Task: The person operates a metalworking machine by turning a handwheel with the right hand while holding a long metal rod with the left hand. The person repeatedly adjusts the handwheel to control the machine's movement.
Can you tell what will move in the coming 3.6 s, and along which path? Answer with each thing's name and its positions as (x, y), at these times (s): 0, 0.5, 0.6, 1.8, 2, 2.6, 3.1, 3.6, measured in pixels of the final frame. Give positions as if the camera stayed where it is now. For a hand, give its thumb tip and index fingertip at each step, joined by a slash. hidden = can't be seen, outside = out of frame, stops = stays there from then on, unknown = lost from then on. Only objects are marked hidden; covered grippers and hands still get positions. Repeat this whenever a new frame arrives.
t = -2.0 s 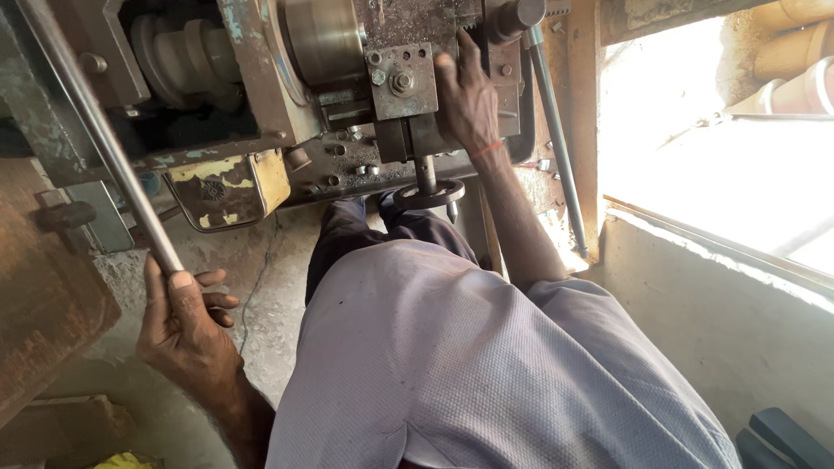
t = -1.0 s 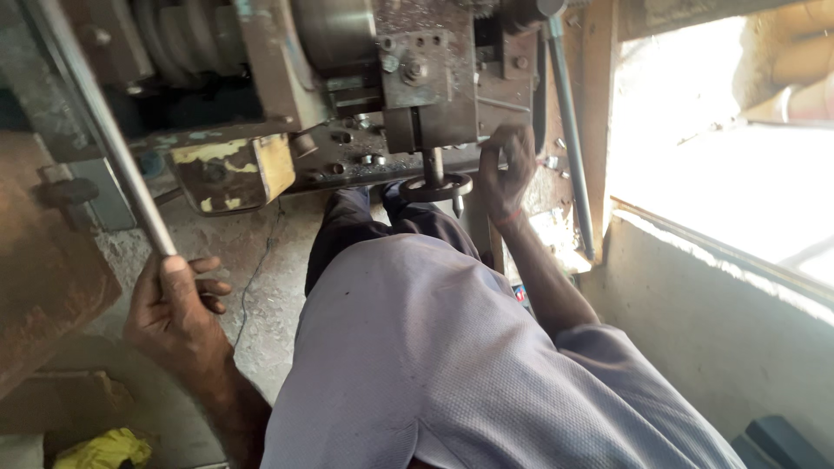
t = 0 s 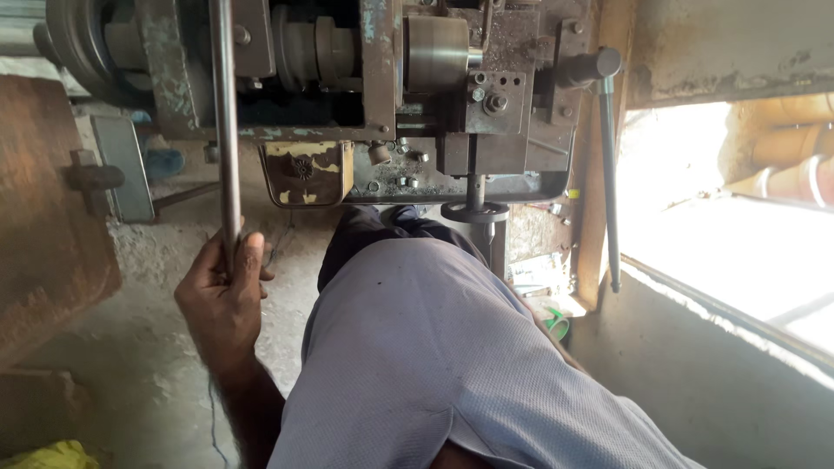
long steel lever rod: (227, 117) (118, 129) (113, 125) (111, 99) (123, 137) (147, 188) (131, 208) (145, 224)
metal handwheel: (474, 211) (458, 185) (453, 178) (454, 182) (458, 194) (466, 208) (467, 209) (450, 233)
left hand: (257, 236)/(246, 224) (200, 279)/(183, 268) (201, 281)/(187, 271) (157, 274)/(152, 269) (115, 300)/(137, 300) (69, 374)/(107, 317) (80, 341)/(82, 315) (80, 302)/(118, 294)
right hand: (488, 273)/(489, 269) (447, 191)/(452, 181) (438, 191)/(443, 182) (438, 195)/(451, 185) (434, 198)/(444, 190) (431, 197)/(437, 197) (438, 197)/(442, 204) (439, 215)/(442, 225)

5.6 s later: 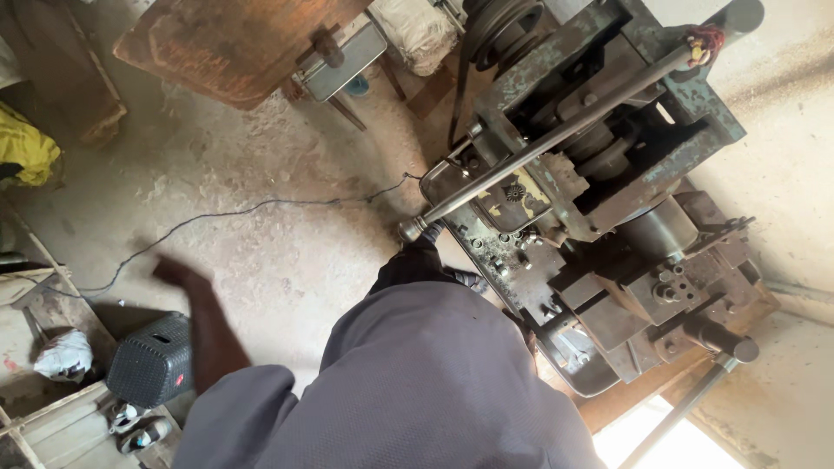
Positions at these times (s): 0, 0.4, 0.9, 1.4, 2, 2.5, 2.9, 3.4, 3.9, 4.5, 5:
long steel lever rod: (554, 138) (554, 138) (554, 138) (565, 145) (374, 80) (344, 79) (383, 102) (415, 81) (427, 48) (464, 52) (488, 29)
metal handwheel: hidden hidden hidden hidden (511, 279) (510, 280) (537, 309) (527, 314) (528, 322) (512, 344) (523, 336)
left hand: (169, 248)/(148, 239) (246, 265)/(248, 274) (251, 195)/(313, 166) (438, 218)/(433, 172) (195, 161)/(192, 131) (195, 182)/(158, 152) (209, 187)/(206, 165) (205, 143)/(223, 160) (207, 71)/(225, 93) (260, 30)/(275, 40) outside/(293, 8)
right hand: (503, 298)/(499, 301) (504, 290)/(501, 294) (505, 286)/(503, 291) (494, 295)/(494, 300) (485, 266)/(489, 269) (482, 268)/(488, 271) (508, 296)/(519, 299) (507, 291)/(508, 298) (527, 344)/(515, 341) (520, 367)/(520, 359) (527, 345)/(507, 338)

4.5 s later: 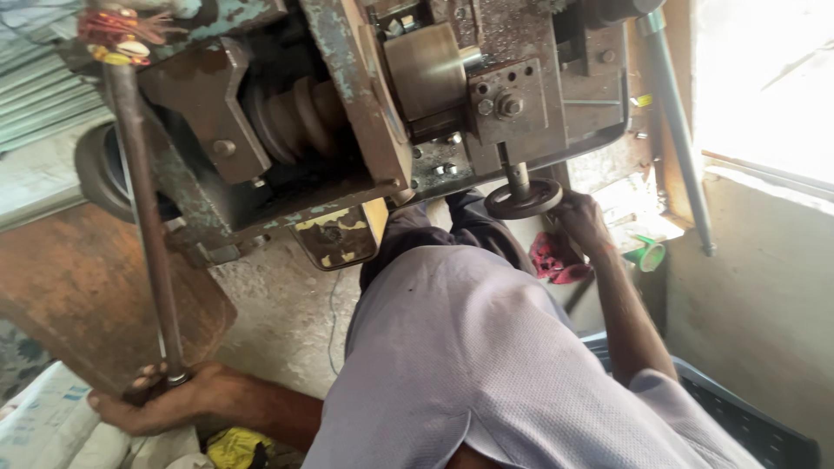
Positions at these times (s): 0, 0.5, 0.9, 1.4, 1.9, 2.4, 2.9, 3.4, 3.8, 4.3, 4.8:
long steel lever rod: (146, 215) (118, 190) (121, 193) (123, 190) stops
metal handwheel: (524, 198) (508, 204) stops
left hand: (89, 407)/(106, 386) (40, 394)/(73, 377) (53, 391)/(77, 371) (51, 388)/(66, 366) (55, 389)/(72, 367) (47, 387)/(69, 368) (69, 401)/(66, 372) (52, 390)/(76, 365) (50, 389)/(58, 368) (49, 387)/(64, 366) (54, 385)/(65, 366)
right hand: (550, 205)/(544, 197) (514, 211)/(504, 217) (558, 198)/(522, 214) (578, 194)/(541, 221) (575, 190)/(540, 222) (470, 214)/(472, 211) (480, 211)/(492, 206) (503, 233)/(498, 233) (500, 226)/(492, 232) (572, 187)/(529, 207) (502, 216)/(500, 238)

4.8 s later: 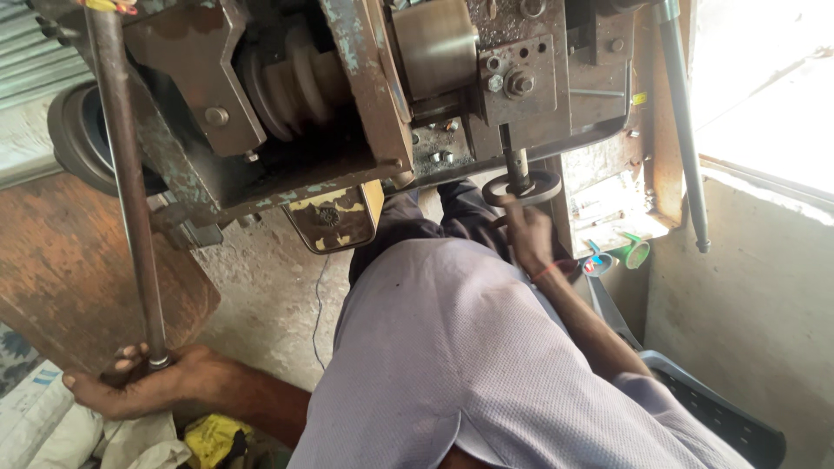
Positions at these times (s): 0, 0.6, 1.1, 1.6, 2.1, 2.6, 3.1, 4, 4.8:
long steel lever rod: (129, 182) (133, 187) (133, 185) (134, 197) (143, 191) (128, 195) (152, 192) (139, 184) (130, 201)
left hand: (73, 385)/(83, 365) (113, 391)/(78, 375) (63, 394)/(74, 365) (67, 392)/(88, 364) (68, 390)/(102, 370) (114, 374)/(66, 383) (88, 393)/(97, 368) (69, 393)/(76, 362) (79, 410)/(62, 373)
right hand: (513, 199)/(512, 222) (501, 188)/(500, 188) (534, 207)/(531, 197) (569, 182)/(536, 197) (586, 175)/(549, 208) (514, 190)/(506, 191) (523, 196)/(512, 189) (576, 183)/(539, 204) (528, 201)/(519, 215)

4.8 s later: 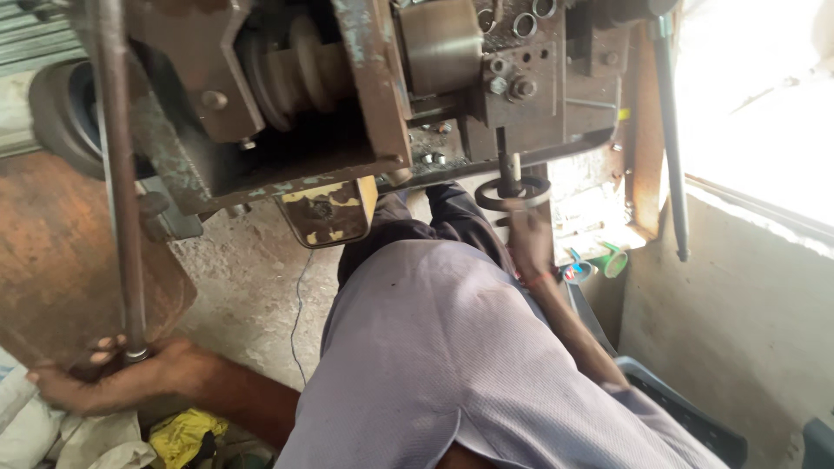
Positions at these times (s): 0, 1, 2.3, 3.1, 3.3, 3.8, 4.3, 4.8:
long steel lever rod: (121, 176) (130, 167) (118, 168) (136, 164) (127, 167) stops
left hand: (53, 394)/(34, 354) (45, 381)/(49, 349) (49, 388)/(56, 347) (54, 388)/(37, 348) (51, 381)/(46, 346) (47, 372)/(56, 345) (60, 379)/(46, 344) (46, 373)/(51, 343)
right hand: (524, 205)/(513, 218) (518, 223)/(510, 214) (504, 209)/(495, 222) (497, 197)/(501, 195) (521, 219)/(527, 210) (567, 192)/(535, 192) (588, 179)/(546, 208) (503, 193)/(501, 191)

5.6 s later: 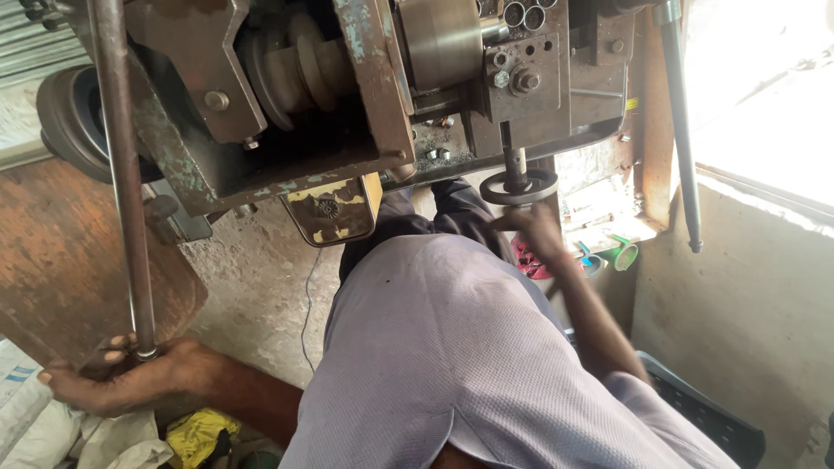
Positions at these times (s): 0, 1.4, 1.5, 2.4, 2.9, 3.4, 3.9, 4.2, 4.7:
left hand: (56, 381)/(64, 356) (53, 384)/(64, 359) (50, 386)/(62, 358) (51, 390)/(51, 359) (58, 388)/(62, 355) (59, 389)/(61, 359) (58, 385)/(51, 356) (90, 397)/(73, 368) (56, 390)/(66, 356)
right hand: (511, 212)/(500, 207) (482, 190)/(488, 198) (526, 187)/(520, 188) (527, 187)/(522, 179) (576, 170)/(534, 187) (573, 170)/(533, 191) (540, 208)/(531, 219) (510, 193)/(505, 184) (522, 192)/(519, 184)

